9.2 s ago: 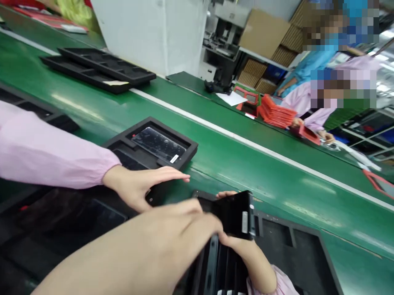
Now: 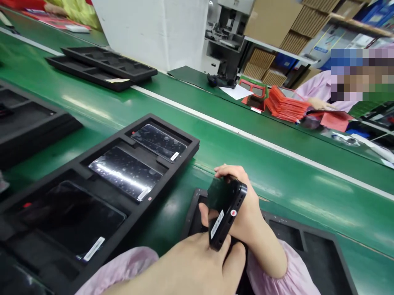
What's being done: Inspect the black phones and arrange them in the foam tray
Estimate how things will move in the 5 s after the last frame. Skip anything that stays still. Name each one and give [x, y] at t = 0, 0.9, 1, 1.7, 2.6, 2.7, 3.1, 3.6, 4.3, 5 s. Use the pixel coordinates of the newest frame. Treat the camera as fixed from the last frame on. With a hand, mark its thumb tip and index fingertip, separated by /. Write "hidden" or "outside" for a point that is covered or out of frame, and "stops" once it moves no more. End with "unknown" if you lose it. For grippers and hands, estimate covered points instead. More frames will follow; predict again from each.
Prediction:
black phone with red dot sticker: [224, 209] [218, 204] [217, 202] [217, 200] [225, 193] [225, 192] [221, 189] [219, 188] [235, 174] [234, 175]
right hand: [202, 196]/[215, 178] [199, 192]/[209, 174] [199, 191]/[209, 174] [201, 194]/[211, 175] [202, 193]/[215, 170] [201, 194]/[214, 170] [201, 194]/[212, 171] [201, 193]/[212, 172] [217, 184]/[231, 161] [220, 179]/[231, 161]

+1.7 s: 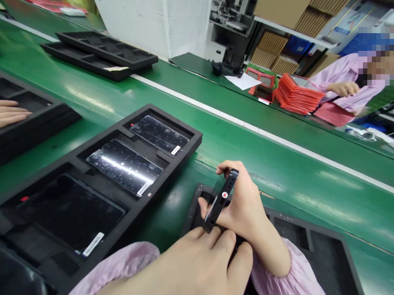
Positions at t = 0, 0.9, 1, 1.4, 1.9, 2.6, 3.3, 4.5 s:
black phone with red dot sticker: [222, 200] [230, 192] [230, 191] [225, 187] [223, 186] [242, 172] [240, 172] [232, 174]
left hand: [227, 257]/[241, 247] [241, 262]/[240, 250] [240, 261]/[239, 255] [238, 255]/[239, 259] [241, 256]/[239, 262] outside/[246, 251] outside/[274, 245] unknown
right hand: [203, 192]/[215, 172] [204, 191]/[219, 167] [204, 192]/[219, 166] [204, 192]/[216, 167] [203, 191]/[216, 168] [221, 181]/[237, 156] [225, 176]/[237, 156] [226, 175]/[231, 158]

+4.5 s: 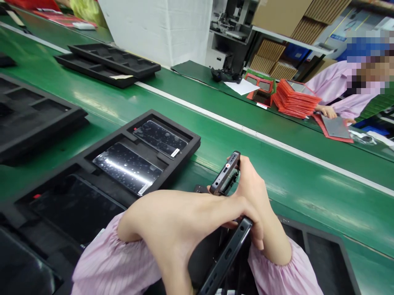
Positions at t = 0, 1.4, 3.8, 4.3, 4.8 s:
black phone with red dot sticker: [226, 175] [227, 175] [296, 205] [294, 201] [287, 197]
left hand: outside/[261, 248] [189, 241]/[255, 246] unknown
right hand: [220, 176]/[225, 160] [213, 183]/[223, 160] [229, 193]/[308, 156] [231, 200]/[305, 152] [222, 198]/[300, 150]

